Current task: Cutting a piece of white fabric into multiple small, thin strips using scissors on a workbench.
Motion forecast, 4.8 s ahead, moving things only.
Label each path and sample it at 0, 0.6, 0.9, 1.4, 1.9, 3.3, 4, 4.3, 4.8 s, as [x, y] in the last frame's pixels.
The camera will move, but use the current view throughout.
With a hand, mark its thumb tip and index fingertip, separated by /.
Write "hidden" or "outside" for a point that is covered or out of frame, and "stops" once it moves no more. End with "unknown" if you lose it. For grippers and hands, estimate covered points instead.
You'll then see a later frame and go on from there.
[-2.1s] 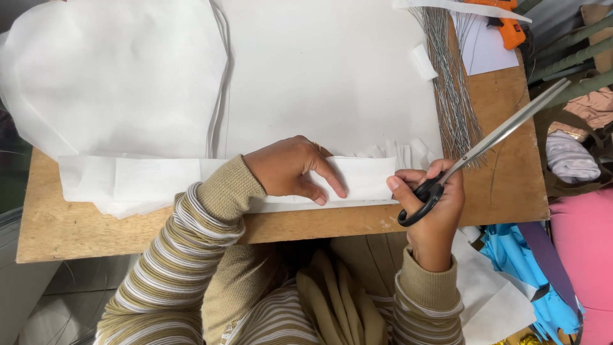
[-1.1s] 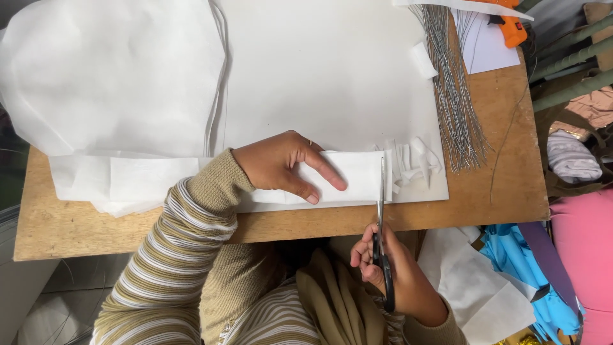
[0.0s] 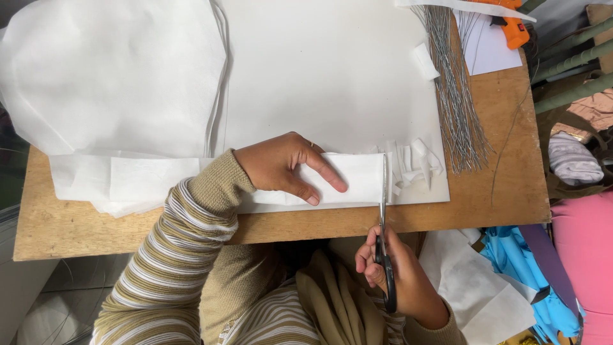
left hand: [320, 206]/[343, 186] [320, 205]/[344, 187] [320, 204]/[342, 184] [317, 214]/[342, 199] [319, 213]/[344, 197] [319, 207]/[344, 189] [320, 205]/[344, 185] [319, 212]/[343, 196] [321, 212]/[346, 196]
right hand: [366, 263]/[370, 250] [362, 259]/[373, 253] [364, 255]/[373, 255] [372, 264]/[367, 252] [365, 252]/[368, 249] [359, 265]/[359, 252] [354, 257]/[365, 257] [361, 264]/[362, 254] [356, 254]/[365, 254]

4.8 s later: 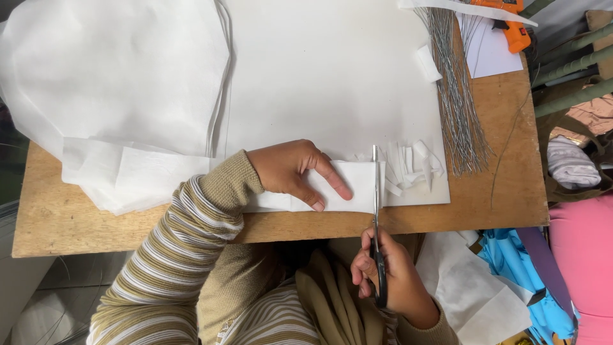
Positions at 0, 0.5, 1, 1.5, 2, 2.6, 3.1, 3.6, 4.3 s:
black-handled scissors: [376, 225] [379, 232] [367, 236] [367, 233] [369, 232] [371, 226] [360, 237] [361, 234] [362, 232]
left hand: [323, 212]/[348, 196] [322, 203]/[346, 183] [323, 210]/[348, 191] [325, 208]/[349, 189] [325, 214]/[350, 198] [326, 207]/[350, 188] [326, 205]/[345, 192] [327, 207]/[346, 192] [328, 217]/[348, 203]
right hand: [357, 254]/[366, 254] [371, 273]/[363, 257] [355, 273]/[353, 257] [350, 263]/[358, 258] [355, 266]/[361, 259] [357, 262]/[362, 254] [346, 274]/[345, 252] [345, 264]/[350, 257] [345, 263]/[355, 259]

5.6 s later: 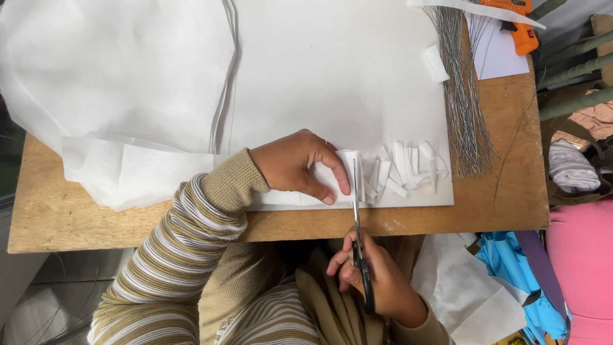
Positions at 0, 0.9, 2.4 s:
black-handled scissors: [357, 233] [356, 229] [441, 147]
long folded white fabric band: [322, 177] [323, 177] [353, 181]
left hand: [335, 204]/[348, 193] [335, 204]/[346, 193] [344, 209]/[356, 206]
right hand: [341, 265]/[347, 255] [339, 259]/[351, 259] [366, 177]/[404, 170]

